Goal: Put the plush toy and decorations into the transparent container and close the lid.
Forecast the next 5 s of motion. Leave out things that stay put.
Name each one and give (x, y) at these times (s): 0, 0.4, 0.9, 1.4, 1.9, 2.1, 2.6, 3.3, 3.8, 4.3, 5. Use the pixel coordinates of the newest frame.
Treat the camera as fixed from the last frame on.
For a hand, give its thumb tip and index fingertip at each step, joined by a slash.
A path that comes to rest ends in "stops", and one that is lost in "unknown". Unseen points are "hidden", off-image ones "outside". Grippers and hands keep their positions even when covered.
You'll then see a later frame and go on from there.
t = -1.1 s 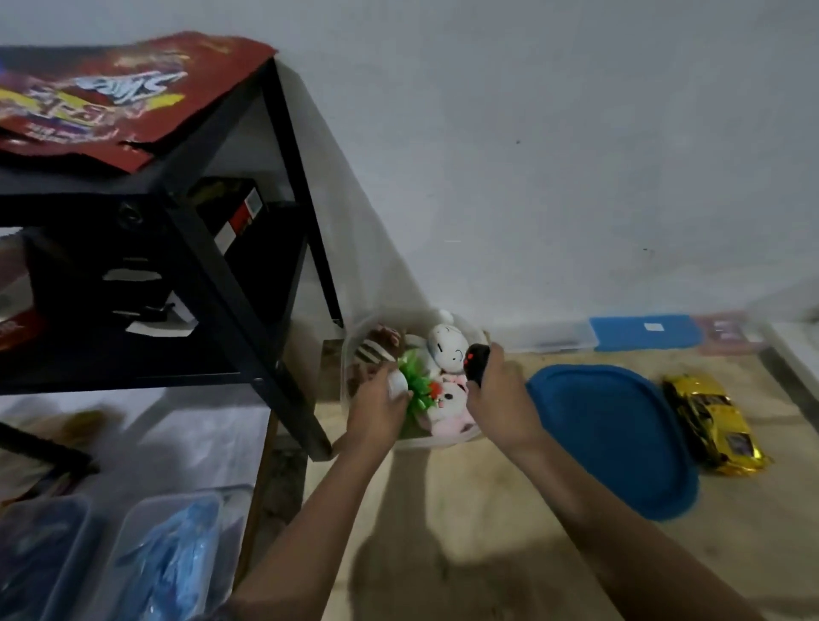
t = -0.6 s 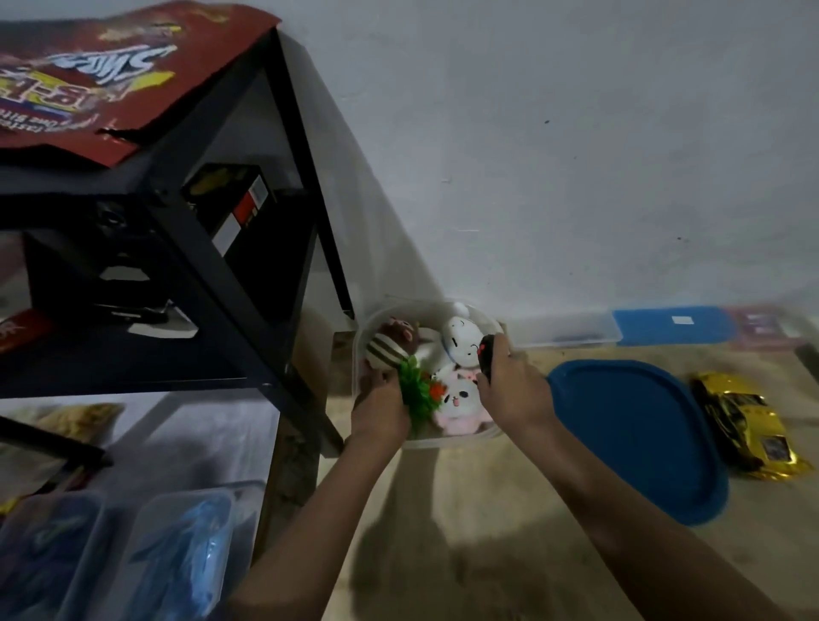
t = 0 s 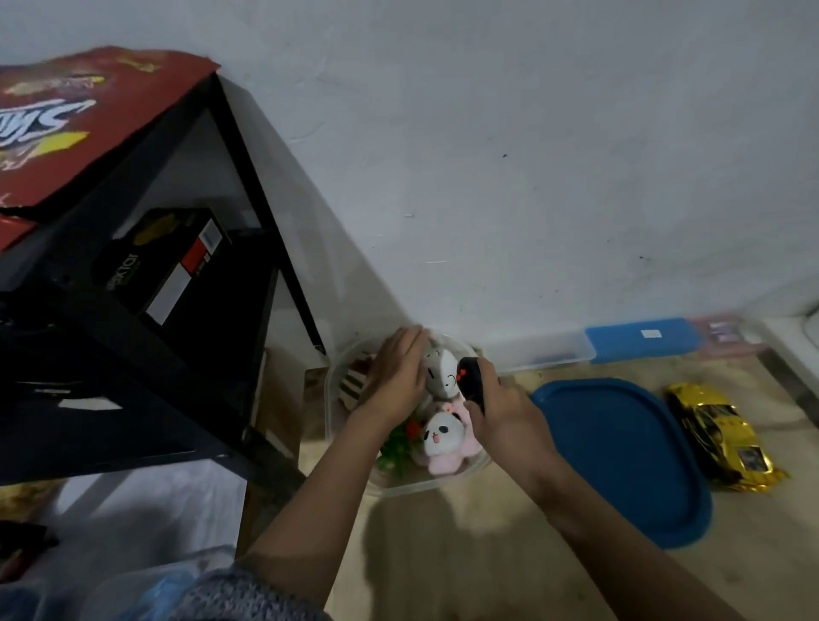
blue plastic lid: (622, 457) (622, 457) (622, 457) (622, 457) (622, 457) (622, 457) (622, 457) (620, 460) (608, 453) (552, 397) (418, 416)
small black toy car: (470, 380) (470, 375) (468, 376) (459, 378) (459, 375) (457, 376) (464, 384) (473, 396) (473, 396) hidden hidden
left hand: (417, 362)/(426, 333) (421, 365)/(421, 344) (419, 366)/(418, 340) (420, 372)/(417, 353) (418, 374)/(416, 353) (418, 373)/(415, 350) (424, 368)/(421, 342) (569, 468)/(529, 437) (544, 479)/(524, 432) (488, 435)/(465, 388) (353, 464)/(326, 415)
right hand: (468, 397)/(476, 361) (474, 393)/(477, 366) (460, 450)/(475, 393) (456, 422)/(462, 363) (424, 413)/(462, 373) (429, 428)/(464, 374) (452, 406)/(468, 360) (680, 513)/(713, 476) (666, 509)/(702, 471) (614, 451)/(646, 406) (489, 424)/(496, 405)

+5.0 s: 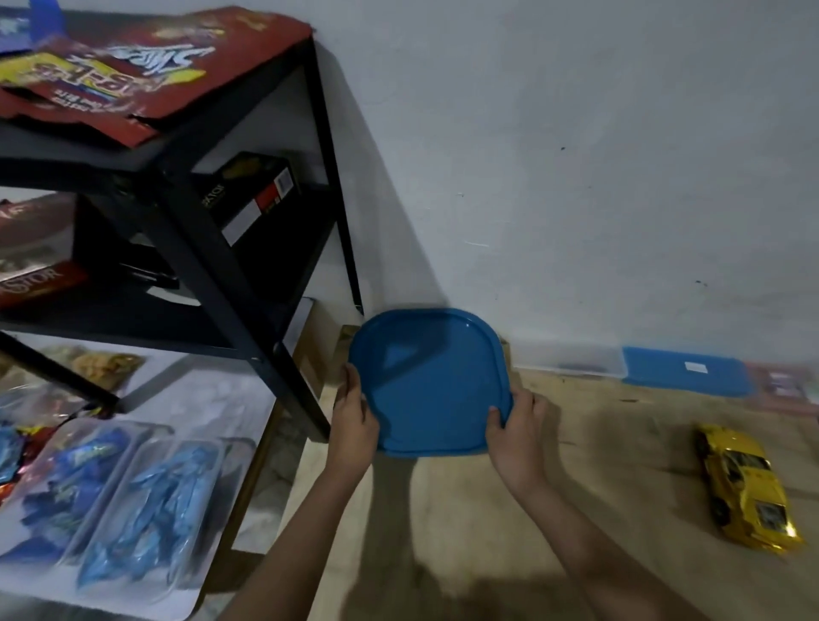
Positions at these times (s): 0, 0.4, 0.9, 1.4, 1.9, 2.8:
left hand: (363, 408)/(349, 360) (363, 401)/(351, 354) (376, 361)/(364, 323) (399, 344)/(384, 307) (388, 364)/(361, 330) (384, 375)/(363, 333)
right hand: (494, 405)/(506, 390) (505, 399)/(507, 393) (488, 366)/(497, 334) (468, 354)/(482, 338) (474, 373)/(503, 341) (472, 373)/(503, 340)

